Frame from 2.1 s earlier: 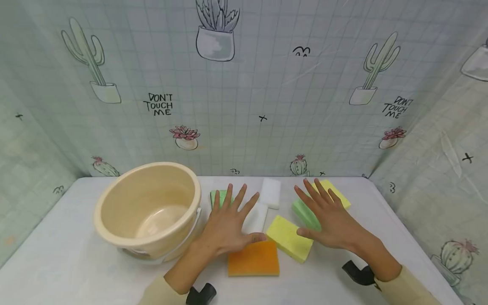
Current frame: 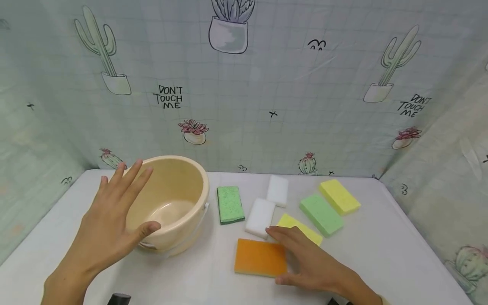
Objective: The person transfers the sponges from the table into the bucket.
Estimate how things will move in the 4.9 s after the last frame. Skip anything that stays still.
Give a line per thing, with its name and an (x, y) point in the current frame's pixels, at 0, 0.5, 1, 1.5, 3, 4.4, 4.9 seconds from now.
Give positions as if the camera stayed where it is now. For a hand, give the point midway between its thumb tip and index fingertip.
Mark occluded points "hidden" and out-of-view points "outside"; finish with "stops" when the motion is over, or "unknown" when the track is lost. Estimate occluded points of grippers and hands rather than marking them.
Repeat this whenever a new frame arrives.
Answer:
orange sponge: (261, 258) (261, 258) (261, 258) (261, 257) (257, 215) (164, 181) (155, 185)
left hand: (153, 199) (128, 183) (119, 184) (115, 182) stops
right hand: (270, 256) (271, 260) (273, 262) (272, 263) (270, 219) (181, 184) (166, 185)

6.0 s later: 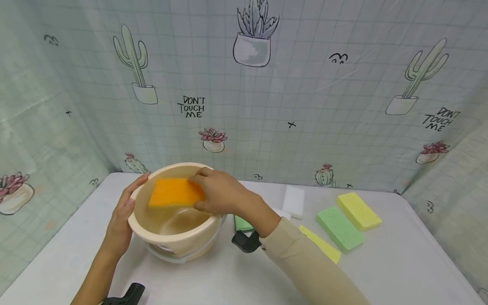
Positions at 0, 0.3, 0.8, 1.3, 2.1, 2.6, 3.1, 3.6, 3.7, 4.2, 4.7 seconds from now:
orange sponge: (177, 193) (178, 193) (180, 197) (185, 225) stops
green sponge with dark scouring pad: (243, 224) (243, 224) (243, 224) (243, 224) (243, 224) (243, 224) (243, 214) (242, 215) (241, 216) (242, 215) (247, 202)
right hand: (189, 193) (190, 193) (189, 193) (207, 182) (243, 208) (243, 215) (244, 218) (249, 217) (249, 217) (249, 220) (256, 206)

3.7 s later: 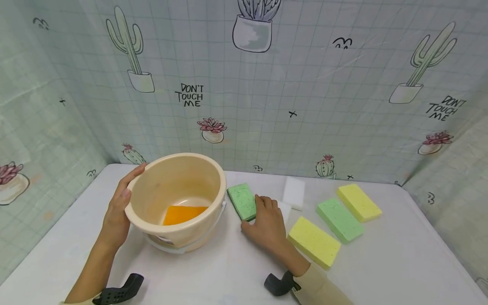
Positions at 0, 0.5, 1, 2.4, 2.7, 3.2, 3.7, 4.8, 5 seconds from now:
green sponge with dark scouring pad: (242, 202) (243, 202) (249, 188) (220, 162) (198, 168) (180, 184) (172, 192) (167, 199) (165, 194)
right hand: (249, 209) (249, 211) (256, 197) (230, 173) (210, 178) (193, 188) (183, 195) (175, 192) (175, 186)

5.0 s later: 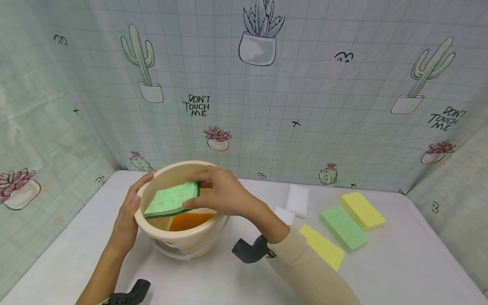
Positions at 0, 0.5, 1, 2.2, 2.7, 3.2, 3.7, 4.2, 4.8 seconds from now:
green sponge with dark scouring pad: (172, 201) (173, 201) (192, 217) stops
right hand: (183, 194) (183, 194) (184, 188) (254, 198) (299, 224) (324, 243) (325, 250) (324, 253) (326, 255)

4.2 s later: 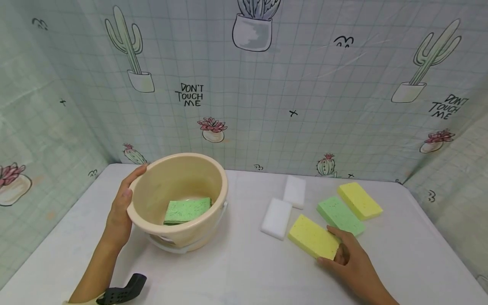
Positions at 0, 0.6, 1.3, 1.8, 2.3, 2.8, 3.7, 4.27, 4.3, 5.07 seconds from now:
yellow sponge: (314, 239) (314, 240) (316, 238) (318, 232) (310, 219) (299, 207) (265, 188) (238, 184) (236, 183) (195, 181)
right hand: (322, 244) (324, 246) (325, 244) (328, 236) (320, 225) (310, 211) (279, 196) (253, 189) (251, 189) (211, 184)

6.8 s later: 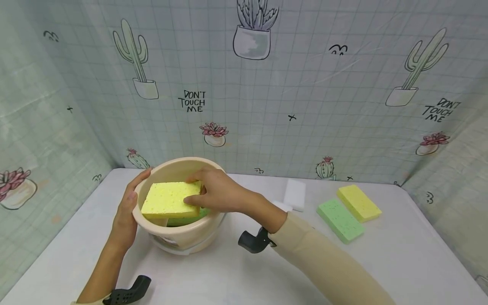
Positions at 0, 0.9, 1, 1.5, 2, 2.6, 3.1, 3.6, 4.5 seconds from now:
yellow sponge: (172, 200) (185, 216) stops
right hand: (183, 192) (188, 186) (193, 183) (231, 176) (276, 184) (334, 213) (353, 230) stops

